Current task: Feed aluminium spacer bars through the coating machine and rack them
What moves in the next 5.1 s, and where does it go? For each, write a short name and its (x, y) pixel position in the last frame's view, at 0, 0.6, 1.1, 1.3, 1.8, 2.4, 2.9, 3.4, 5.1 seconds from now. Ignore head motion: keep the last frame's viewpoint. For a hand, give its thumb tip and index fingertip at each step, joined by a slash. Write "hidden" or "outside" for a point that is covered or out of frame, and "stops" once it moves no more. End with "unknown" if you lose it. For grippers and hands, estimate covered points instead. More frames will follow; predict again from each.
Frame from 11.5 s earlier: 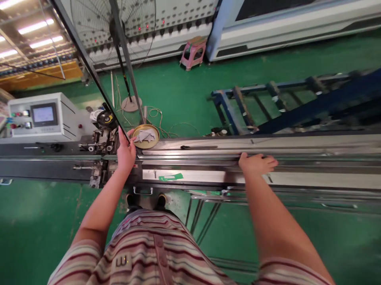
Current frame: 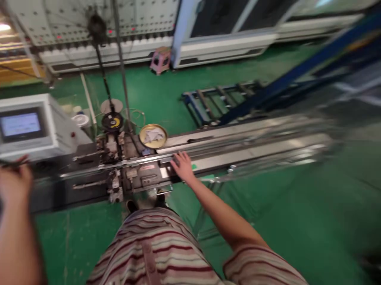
large rectangular aluminium spacer frame: (113, 164) (160, 156) (173, 156) (157, 160) (104, 172) (92, 184) (216, 152) (234, 146) (170, 155)
right hand: (175, 160)/(178, 154) (230, 131)/(225, 135) (173, 149)/(171, 153) (158, 154)/(156, 158) (101, 170)/(100, 174) (92, 171)/(90, 176) (338, 97)/(346, 81) (294, 126)/(327, 125) (176, 144)/(175, 148)

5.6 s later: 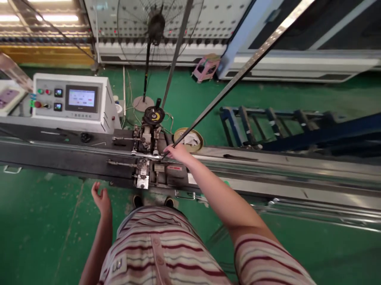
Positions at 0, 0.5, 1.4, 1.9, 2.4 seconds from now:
large rectangular aluminium spacer frame: (161, 158) (115, 159) outside outside outside
left hand: (105, 188)/(97, 183) (84, 206)/(80, 201) outside outside outside
right hand: (168, 149)/(164, 152) (117, 151)/(114, 153) outside outside outside

